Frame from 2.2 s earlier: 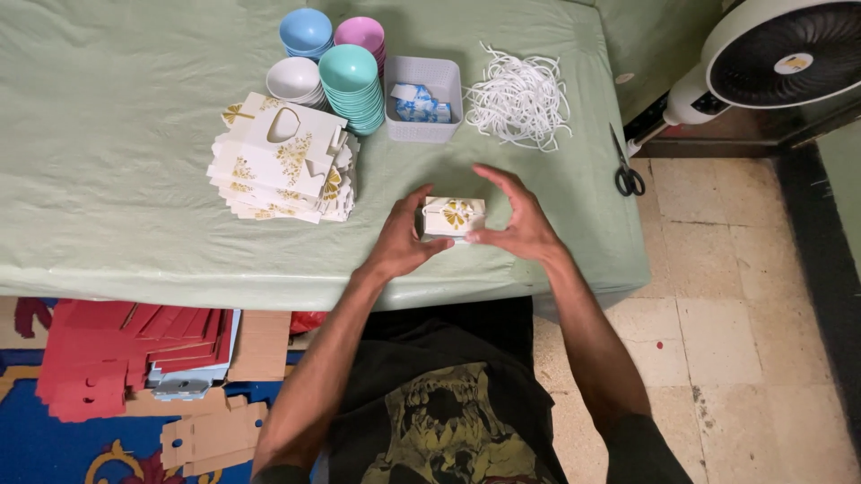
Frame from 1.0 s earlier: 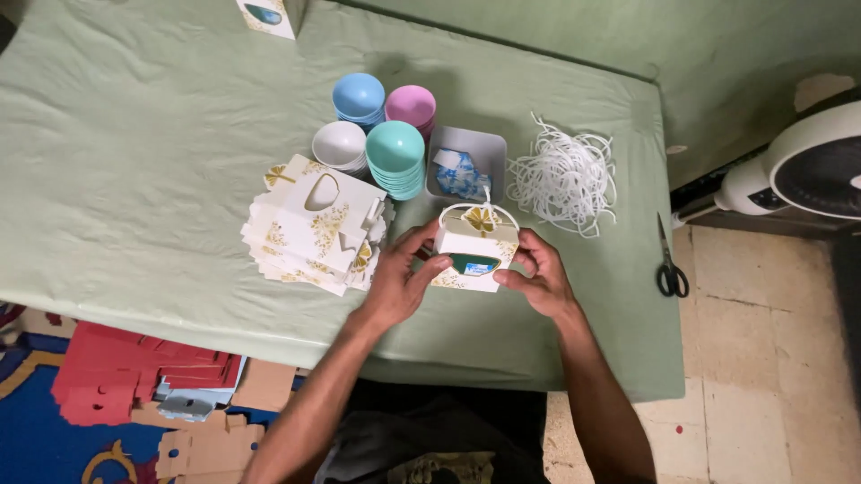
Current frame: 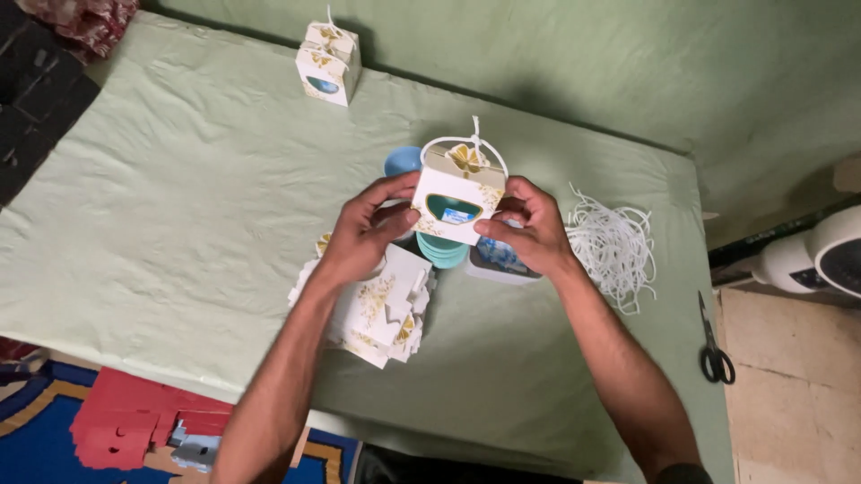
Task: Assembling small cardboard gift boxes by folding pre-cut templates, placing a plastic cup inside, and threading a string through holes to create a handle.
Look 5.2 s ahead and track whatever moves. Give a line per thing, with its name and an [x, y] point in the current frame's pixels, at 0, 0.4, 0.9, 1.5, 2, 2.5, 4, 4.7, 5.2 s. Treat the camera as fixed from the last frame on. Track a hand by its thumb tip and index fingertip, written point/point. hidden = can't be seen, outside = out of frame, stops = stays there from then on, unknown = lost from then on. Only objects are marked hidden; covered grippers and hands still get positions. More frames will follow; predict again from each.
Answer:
white and gold gift box with string handle: [457, 195] [390, 61] outside outside outside outside [510, 22] stops
white and gold cardboard box template: [375, 296] [375, 296] [375, 296] [375, 296] [375, 296] [375, 296] [375, 296] [375, 296] [435, 239]
left hand: [421, 215]/[420, 176] [394, 156]/[391, 118] [372, 111]/[372, 87] [376, 124]/[367, 95] [381, 130]/[378, 107] [382, 132]/[380, 109] [383, 131]/[379, 109] [390, 145]/[386, 141] [404, 220]/[389, 210]
right hand: [470, 229]/[491, 202] [433, 163]/[444, 137] [410, 125]/[421, 102] [410, 108]/[421, 94] [405, 95]/[416, 77] [402, 91]/[410, 73] [404, 94]/[418, 56] [542, 135]/[557, 105] [465, 272]/[476, 245]

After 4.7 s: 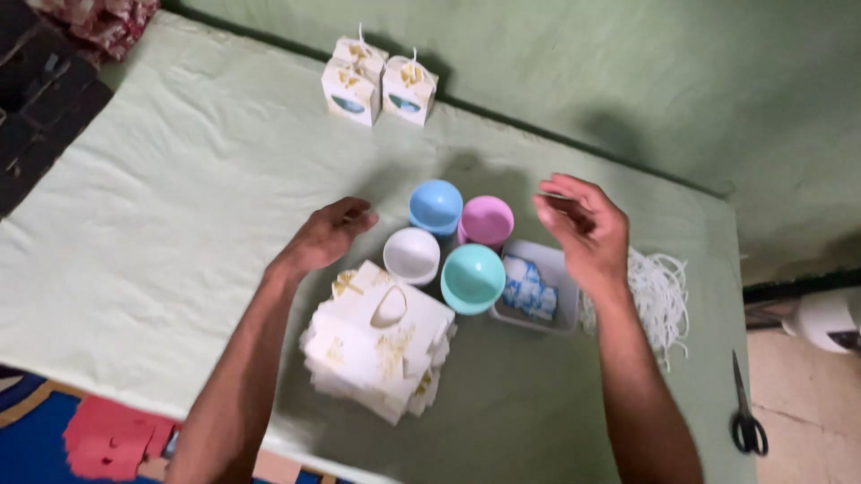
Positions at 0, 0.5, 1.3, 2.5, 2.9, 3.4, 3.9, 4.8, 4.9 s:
white and gold cardboard box template: [385, 327] [432, 316] [434, 333] [551, 472] [565, 444] [552, 431] [552, 440] [544, 416] [548, 412]
left hand: [372, 219]/[367, 207] [392, 303]/[375, 288] [368, 338]/[371, 334] [507, 442]/[507, 443] outside/[546, 399] [572, 477]/[530, 386] outside/[525, 384] [531, 452]/[527, 375] [533, 450]/[530, 372]
right hand: [539, 212]/[555, 178] [461, 358]/[472, 328] [482, 363]/[496, 332] outside/[617, 430] outside/[585, 394] [550, 472]/[562, 384] [537, 471]/[553, 393] outside/[547, 397] [567, 482]/[557, 388]

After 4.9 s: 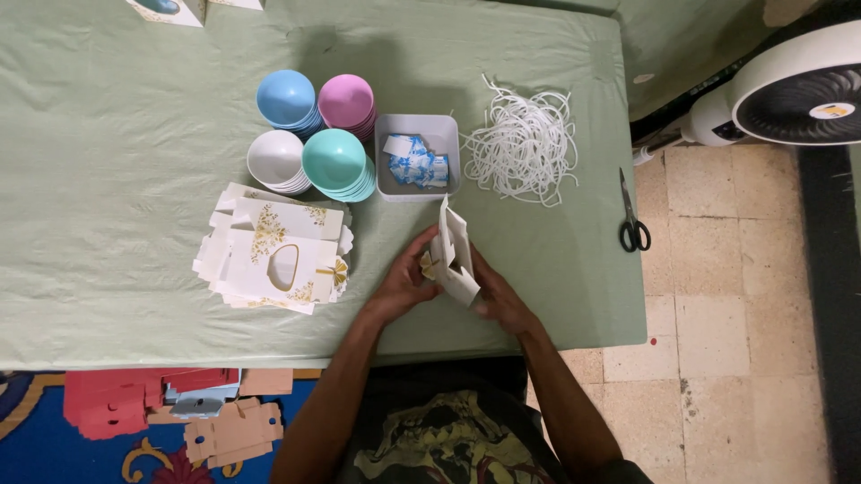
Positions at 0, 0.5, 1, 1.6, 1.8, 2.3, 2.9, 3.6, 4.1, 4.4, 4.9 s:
white and gold cardboard box template: [452, 255] [439, 248] [451, 255] [445, 258] [446, 267] [438, 258] [444, 261] [434, 271] [443, 265] [447, 269] [451, 263]
left hand: [447, 292]/[439, 227] [437, 283]/[425, 224] [432, 267]/[420, 231] [423, 262]/[413, 227] [428, 271]/[428, 236] [427, 274]/[421, 237] [422, 259]/[424, 230] [413, 244]/[403, 228] [414, 241]/[419, 235] [414, 253]/[423, 247] [410, 255]/[423, 249]
right hand: [465, 306]/[461, 234] [458, 261]/[458, 228] [469, 254]/[471, 231] [451, 323]/[467, 256] [457, 291]/[469, 255] [457, 289]/[465, 261] [461, 282]/[465, 261] [461, 278]/[466, 255] [465, 280]/[466, 268] [449, 308]/[469, 264] [450, 287]/[476, 263]

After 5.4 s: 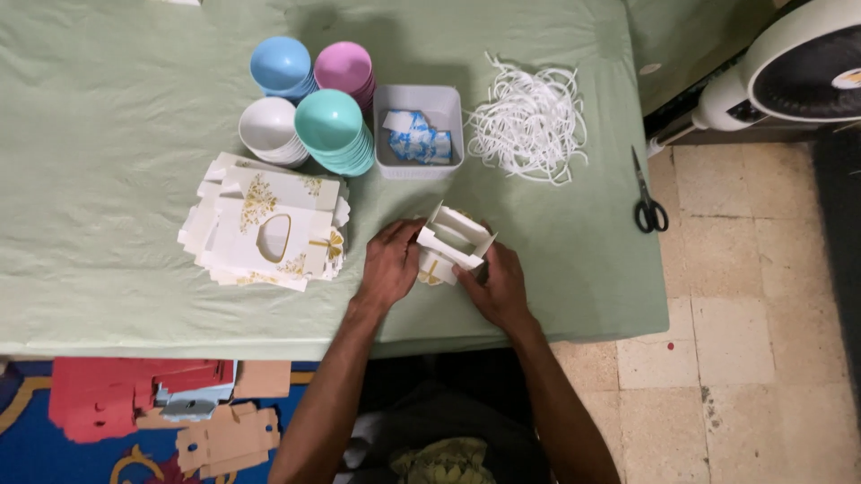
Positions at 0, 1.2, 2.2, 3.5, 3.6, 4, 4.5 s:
left hand: [410, 237]/[428, 220] [446, 286]/[421, 212] [455, 282]/[415, 215] [448, 282]/[437, 235] stops
right hand: [452, 265]/[474, 246] [453, 289]/[468, 265] [485, 230]/[477, 206] [466, 251]/[433, 219] [466, 252]/[433, 216] [466, 255]/[428, 217] [464, 250]/[441, 217]

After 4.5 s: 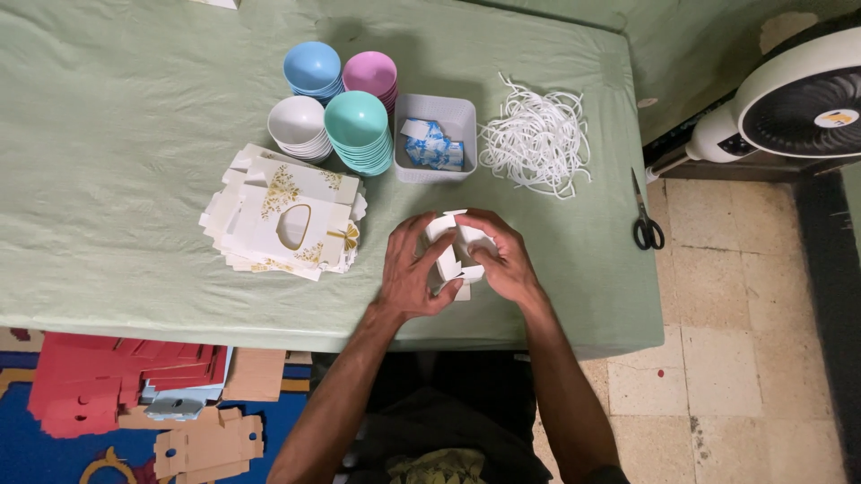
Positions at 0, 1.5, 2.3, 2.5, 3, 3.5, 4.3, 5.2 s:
right hand: [476, 251]/[456, 217] [464, 224]/[464, 221] [478, 230]/[460, 234] [478, 233]/[461, 237] [477, 236]/[461, 240] [474, 225]/[462, 230] [466, 227]/[461, 225] [468, 235]/[457, 231]

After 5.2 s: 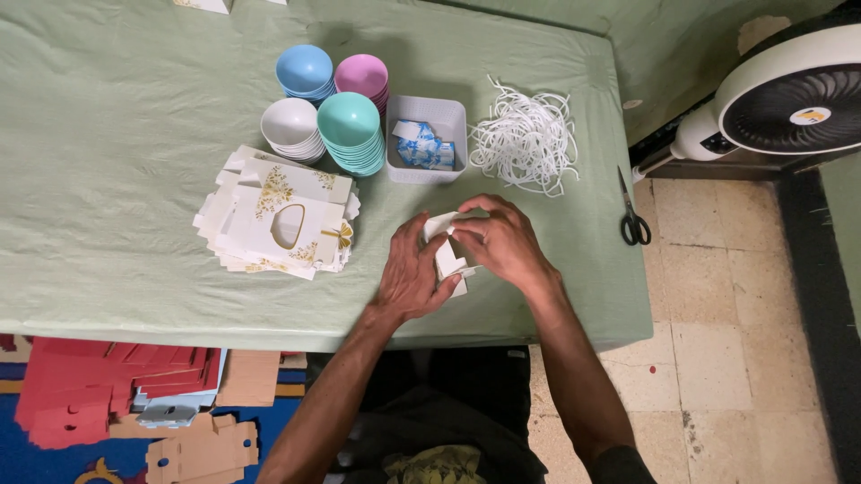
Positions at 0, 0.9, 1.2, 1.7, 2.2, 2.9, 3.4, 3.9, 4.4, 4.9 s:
left hand: [459, 273]/[448, 235] [458, 272]/[459, 230] [458, 273]/[462, 233] [460, 275]/[461, 238] [461, 273]/[458, 233] [460, 273]/[463, 236] stops
right hand: [460, 233]/[449, 229] [471, 264]/[473, 261] [468, 262]/[476, 264] [465, 251]/[477, 257] [463, 249]/[464, 228] [460, 228]/[460, 221] [458, 233]/[441, 219] [463, 224]/[460, 233] stops

